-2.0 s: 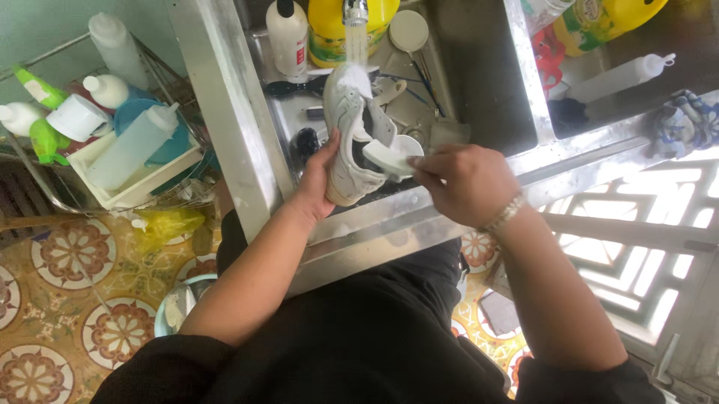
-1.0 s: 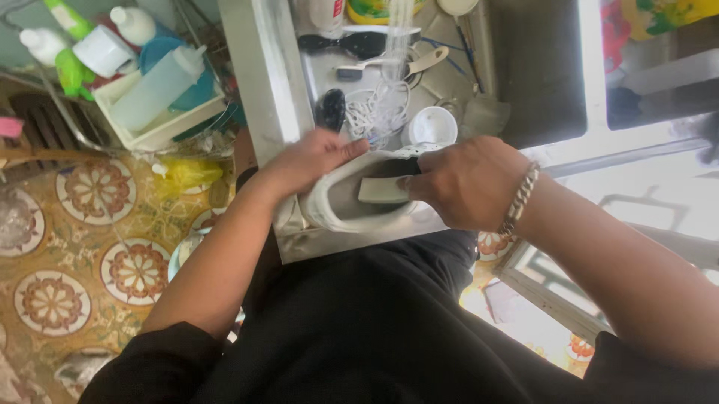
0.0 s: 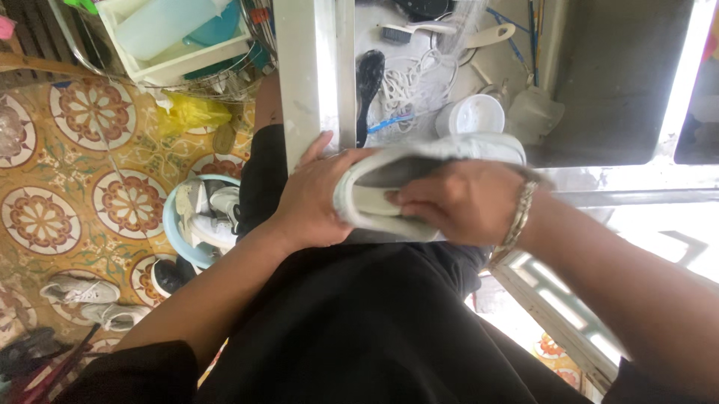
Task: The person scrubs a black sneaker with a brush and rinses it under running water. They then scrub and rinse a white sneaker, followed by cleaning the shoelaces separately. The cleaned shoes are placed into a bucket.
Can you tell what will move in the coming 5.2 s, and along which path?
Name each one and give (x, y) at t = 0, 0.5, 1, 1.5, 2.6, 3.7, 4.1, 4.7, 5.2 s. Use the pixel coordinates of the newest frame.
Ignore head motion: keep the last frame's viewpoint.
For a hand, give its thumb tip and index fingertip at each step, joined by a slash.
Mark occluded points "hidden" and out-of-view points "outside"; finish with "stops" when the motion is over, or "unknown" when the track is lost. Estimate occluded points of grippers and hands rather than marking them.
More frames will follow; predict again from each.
white sneaker: (421, 185) (421, 185) (425, 181) (425, 180) (434, 174) (448, 182) (446, 189) (445, 184) (442, 178)
white scrub brush: (382, 201) (394, 199) (391, 190) (393, 187) (407, 180) (478, 29) (472, 46) stops
black scrub brush: (420, 7) (420, 7) (420, 7) (420, 7) (420, 7) (420, 7) outside (494, 2) (515, 120)
left hand: (369, 218)/(376, 152) (373, 217)/(379, 153) (376, 210)/(381, 155) (379, 210)/(380, 152) (377, 209)/(381, 149) (389, 230)/(395, 155) (391, 234)/(397, 160) (390, 228)/(397, 159) (388, 221)/(386, 156)
right hand: (407, 206)/(401, 197) (418, 205)/(409, 201) (438, 196)/(411, 185) (422, 198)/(402, 186) (445, 201)/(427, 182) (430, 64)/(414, 46) (405, 66)/(403, 44) (460, 69)/(459, 32) (514, 144)/(502, 122)

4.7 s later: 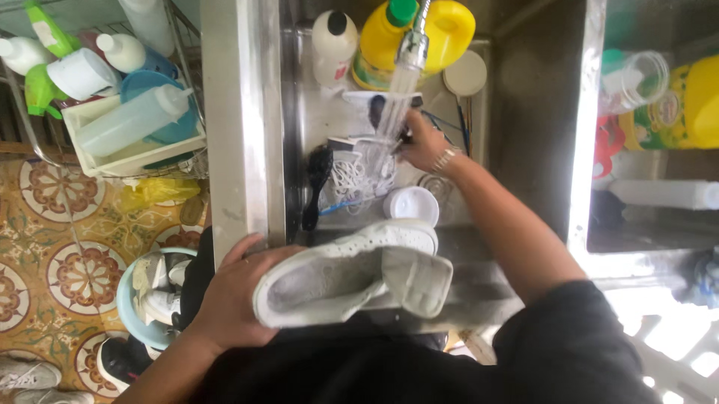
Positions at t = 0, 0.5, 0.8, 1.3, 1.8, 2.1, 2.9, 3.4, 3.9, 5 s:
white sneaker: (351, 275) (345, 270) (338, 274) (344, 280) (329, 279) (332, 278) (334, 272) stops
black scrub brush: (390, 118) (408, 200) (417, 203) (441, 209) (314, 288) (321, 298) (300, 293) (320, 286) (302, 287) (307, 288)
left hand: (297, 318)/(303, 253) (296, 311)/(292, 251) (293, 324)/(284, 259) (293, 320)/(289, 256) (298, 323)/(289, 260) (294, 316)/(288, 262) (295, 308)/(292, 253) stops
right hand: (394, 150)/(392, 119) (436, 224)/(427, 203) (442, 229)/(446, 218) (481, 255)/(465, 224) (337, 305)/(338, 282) (326, 316)/(326, 285) (338, 305)/(329, 285) (337, 299)/(326, 276) (340, 303)/(317, 274) (332, 302)/(330, 282)

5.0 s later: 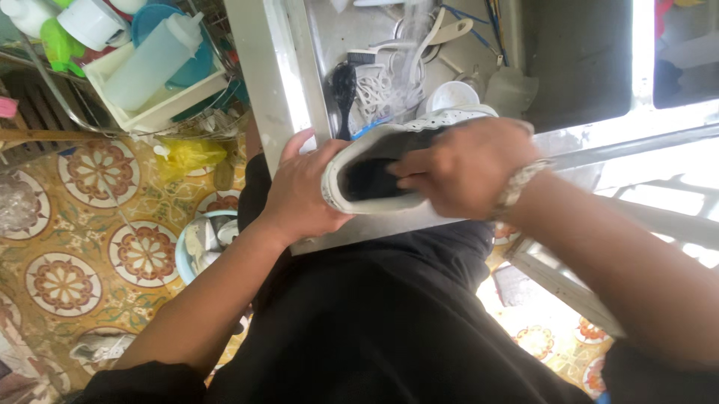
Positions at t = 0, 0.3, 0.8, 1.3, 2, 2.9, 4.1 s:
white sneaker: (404, 159) (407, 161) (405, 166) (403, 162) (405, 161) (391, 162) (373, 125)
black scrub brush: (380, 178) (372, 184) (394, 184) (369, 179) (382, 177) (377, 172) (525, 80)
left hand: (364, 207)/(355, 148) (365, 211)/(354, 152) (365, 215)/(355, 149) (362, 207)/(355, 148) (364, 207)/(353, 148) (364, 206)/(357, 145) (357, 187)/(333, 147)
right hand: (410, 185)/(401, 171) (407, 191)/(397, 180) (413, 188)/(403, 174) (407, 180)/(396, 166) (410, 181)/(399, 168) (428, 177)/(419, 176) (546, 108)/(547, 80)

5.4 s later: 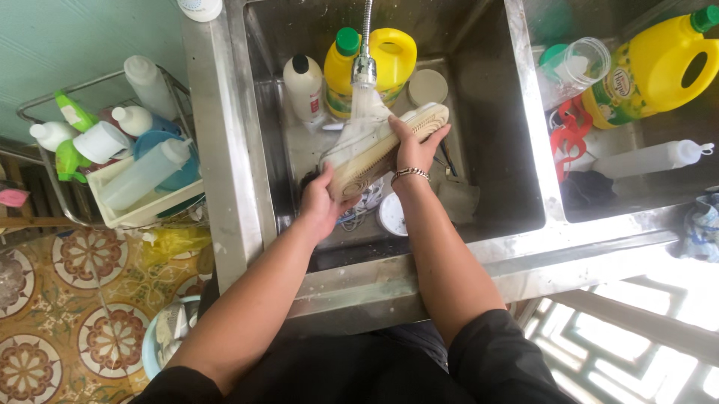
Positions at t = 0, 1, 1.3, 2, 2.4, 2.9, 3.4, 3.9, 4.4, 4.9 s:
white sneaker: (380, 151) (380, 159) (378, 161) (383, 161) (384, 160) (383, 157) (379, 163) (373, 143) (361, 179) (352, 193)
left hand: (328, 162)/(350, 165) (376, 143)/(380, 147) (381, 140)/(381, 148) (389, 138)/(380, 147) (392, 145)/(384, 148) (392, 152)/(382, 152) (391, 150)/(374, 154) (394, 190)/(374, 186) (366, 143)/(360, 118) (368, 124)/(363, 122)
right hand: (393, 122)/(447, 125) (387, 140)/(380, 147) (388, 142)/(377, 150) (395, 144)/(382, 150) (398, 143)/(384, 147) (395, 145)/(381, 147) (389, 149)/(375, 151) (386, 137)/(361, 155) (365, 172)/(358, 178) (354, 173)/(346, 186)

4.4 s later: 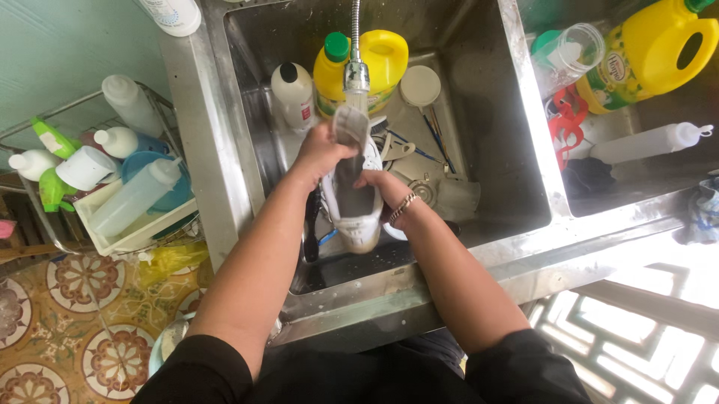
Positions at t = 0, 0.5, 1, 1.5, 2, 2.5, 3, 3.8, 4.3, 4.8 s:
white sneaker: (355, 185) (347, 199) (348, 205) (377, 162) (415, 106) (367, 198) (383, 150) (358, 159) (374, 169) (368, 167)
left hand: (357, 148)/(348, 122) (358, 127)/(352, 125) (366, 117)/(368, 139) (368, 143)/(374, 155) (364, 150)/(370, 146) (366, 122)/(387, 120) (361, 168)/(353, 135) (336, 157)/(338, 144) (358, 180)/(342, 154) (354, 165)/(350, 161)
right hand: (358, 178)/(351, 184) (347, 180)/(340, 193) (348, 190)/(342, 201) (379, 162)/(377, 162) (399, 137)/(451, 109) (380, 210)/(395, 208) (388, 146)/(385, 156) (600, 268)/(638, 253) (492, 281)/(474, 287) (566, 283)/(548, 254)

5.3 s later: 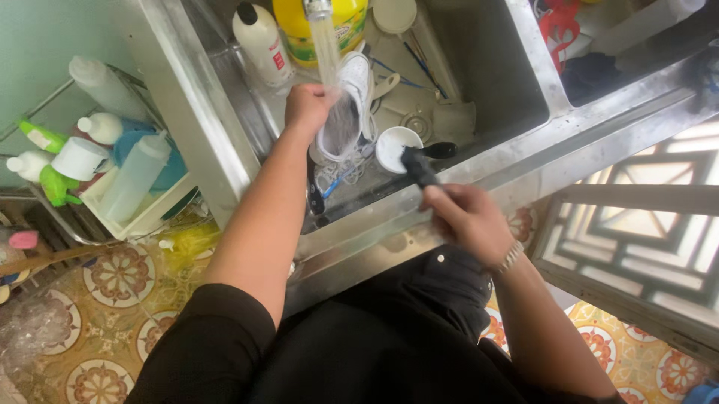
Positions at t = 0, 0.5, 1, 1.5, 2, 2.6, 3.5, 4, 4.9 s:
black water spray gun: (424, 177) (357, 162) (397, 181) (395, 189) (400, 193) (403, 193) (400, 191) (396, 193) (389, 189)
left hand: (338, 95)/(332, 95) (338, 92)/(333, 91) (337, 91)/(332, 88) (336, 90)/(330, 90) (336, 93)/(330, 89) (333, 103)/(329, 95) (329, 111)/(328, 113) (324, 108)/(331, 101) (303, 77)/(321, 88)
right hand: (439, 194)/(431, 213) (355, 144)/(353, 167) (406, 172)/(385, 185) (401, 184)/(383, 191) (409, 192)/(390, 192) (419, 189)/(398, 191) (408, 189)/(390, 194) (413, 186)/(392, 194) (405, 186)/(384, 194)

